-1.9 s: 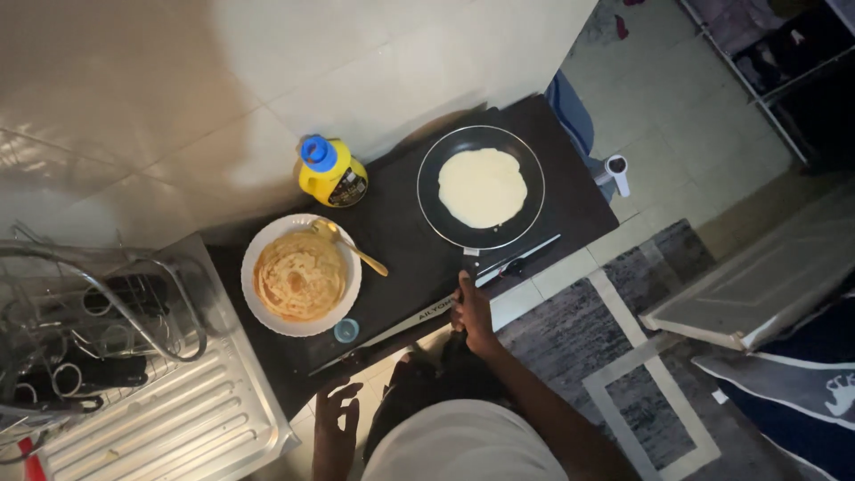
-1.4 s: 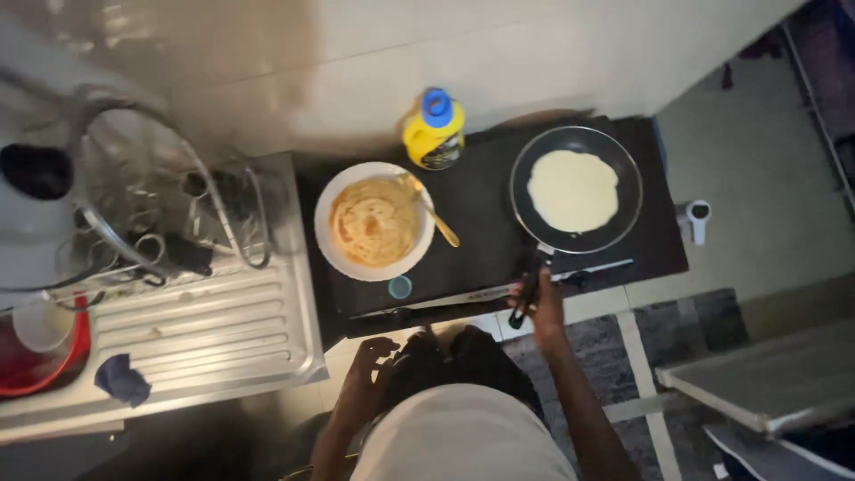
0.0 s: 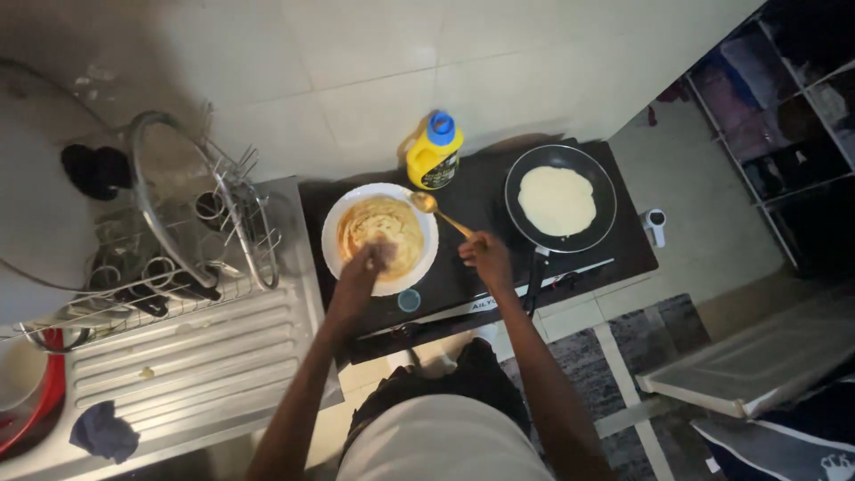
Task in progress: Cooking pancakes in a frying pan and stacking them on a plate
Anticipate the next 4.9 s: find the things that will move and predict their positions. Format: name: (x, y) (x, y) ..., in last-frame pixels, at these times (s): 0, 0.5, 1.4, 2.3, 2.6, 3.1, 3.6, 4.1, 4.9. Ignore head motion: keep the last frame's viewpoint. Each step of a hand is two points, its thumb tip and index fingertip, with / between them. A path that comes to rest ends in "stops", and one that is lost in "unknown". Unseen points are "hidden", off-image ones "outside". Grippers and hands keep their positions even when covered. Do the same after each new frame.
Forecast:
gold spoon: (445, 218) (646, 230) (643, 190) (639, 205) (637, 205) (631, 206) (626, 206) (620, 208) (615, 202)
yellow oil bottle with blue top: (434, 152) (440, 156) (527, 187) (518, 183) (513, 186) (512, 187) (508, 188) (507, 188) (501, 165)
left hand: (386, 260)/(389, 252) (429, 157)/(423, 143) (544, 185)/(540, 169) (543, 191)/(546, 178) (534, 200)/(539, 182) (534, 198)/(538, 183) (529, 201)/(533, 185) (530, 199)/(531, 183) (493, 173)/(480, 160)
right hand: (473, 243)/(469, 240) (693, 256)/(675, 244) (688, 206)/(660, 203) (679, 222)/(650, 217) (675, 219)/(647, 216) (669, 219)/(639, 216) (664, 220)/(636, 217) (660, 223)/(633, 219) (660, 211)/(632, 212)

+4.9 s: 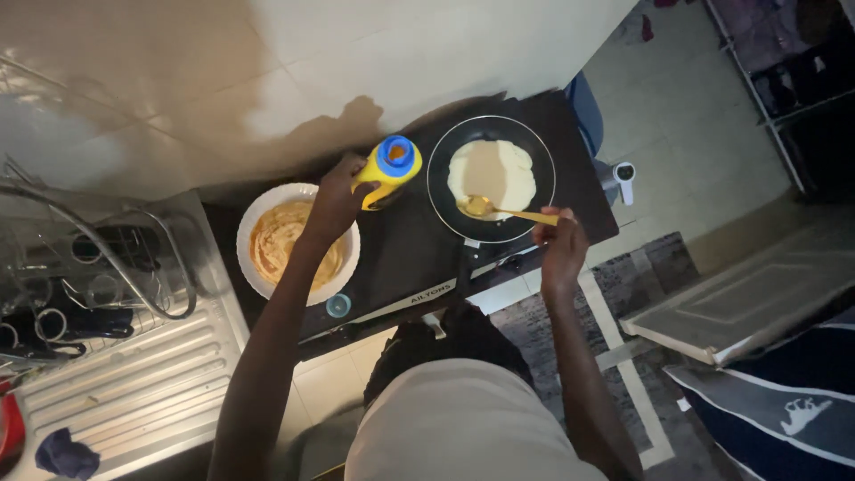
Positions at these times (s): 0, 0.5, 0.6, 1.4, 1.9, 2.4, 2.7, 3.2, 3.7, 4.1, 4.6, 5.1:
gold spoon: (509, 212) (508, 222) (512, 228) (507, 141) (571, 145) (585, 205) (554, 235) (518, 240) (535, 228) (520, 233) (542, 228) (529, 225)
left hand: (381, 180)/(370, 164) (372, 185)/(360, 174) (371, 185)/(360, 173) (362, 239)/(338, 219) (397, 341)/(405, 331) (384, 371)/(391, 357) (396, 353)/(401, 345) (517, 301)/(534, 304) (514, 275)/(529, 273) (515, 269)/(530, 267) (477, 350)/(487, 347) (371, 389)/(380, 381)
right hand: (571, 211)/(544, 211) (568, 217)/(542, 219) (573, 226)/(548, 227) (564, 141)/(543, 139) (631, 154)/(608, 150) (639, 222)/(619, 214) (601, 254)/(588, 242) (542, 265)/(533, 251) (571, 252)/(561, 239) (563, 245)/(547, 239) (591, 227)/(571, 236) (568, 214)/(559, 223)

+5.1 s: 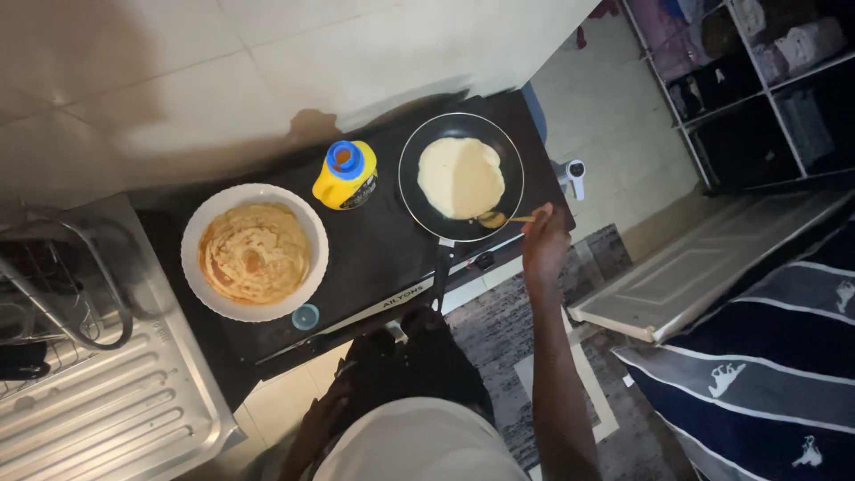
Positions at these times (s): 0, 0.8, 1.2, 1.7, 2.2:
gold spoon: (508, 219) (447, 228) (412, 185) (446, 157) (489, 122)
left hand: (346, 400)/(353, 390) (317, 397)/(326, 386) (327, 399)/(331, 389) (337, 407)/(343, 389) (360, 403)/(360, 391)
right hand: (547, 207)/(535, 217) (466, 247)/(464, 240) (407, 206)/(411, 195) (403, 124)/(417, 127) (488, 75)/(501, 99)

